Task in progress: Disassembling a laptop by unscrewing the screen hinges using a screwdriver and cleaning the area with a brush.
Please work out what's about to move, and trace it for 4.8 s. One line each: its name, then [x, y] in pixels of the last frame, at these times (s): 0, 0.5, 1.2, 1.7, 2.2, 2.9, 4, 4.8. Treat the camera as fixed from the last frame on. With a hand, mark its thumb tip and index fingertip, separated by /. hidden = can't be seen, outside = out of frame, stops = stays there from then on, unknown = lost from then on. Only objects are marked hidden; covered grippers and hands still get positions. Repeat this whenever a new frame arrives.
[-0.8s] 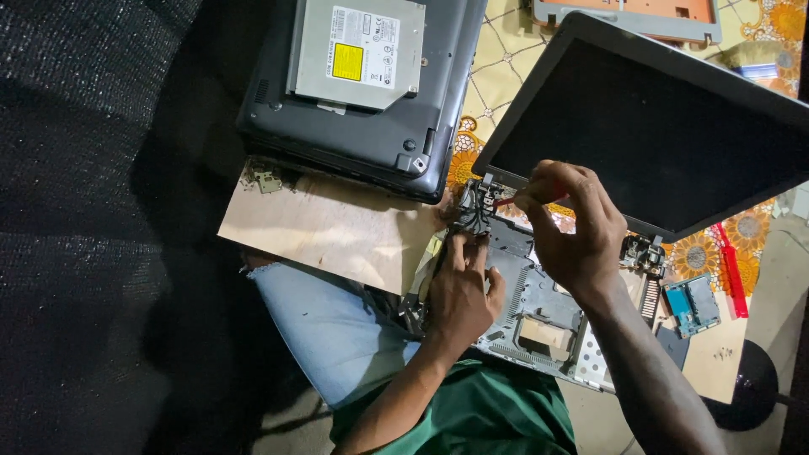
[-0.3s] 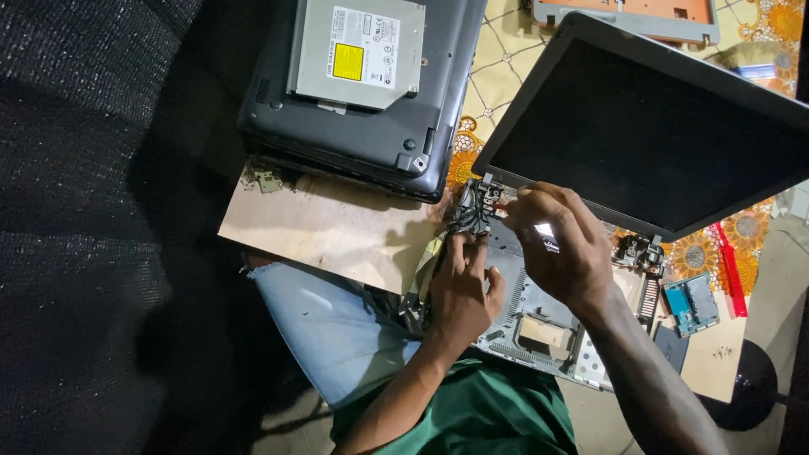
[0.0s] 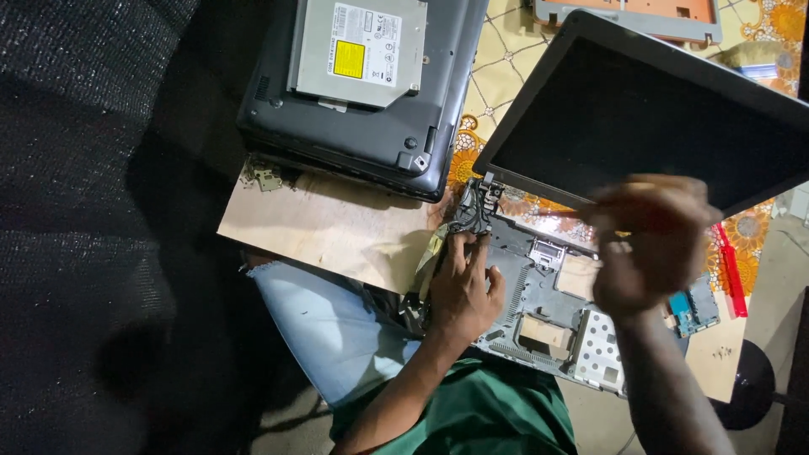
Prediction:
red screwdriver: [594, 216] [693, 80] [707, 87] [718, 84] [704, 74] [774, 138] [551, 189] [551, 174]
right hand: [611, 206]/[630, 191] [665, 76]/[676, 49] [682, 60]/[687, 58] [694, 52]/[703, 52] [677, 52]/[686, 51] [732, 139]/[766, 80] [546, 175]/[555, 157] [551, 155]/[570, 133]

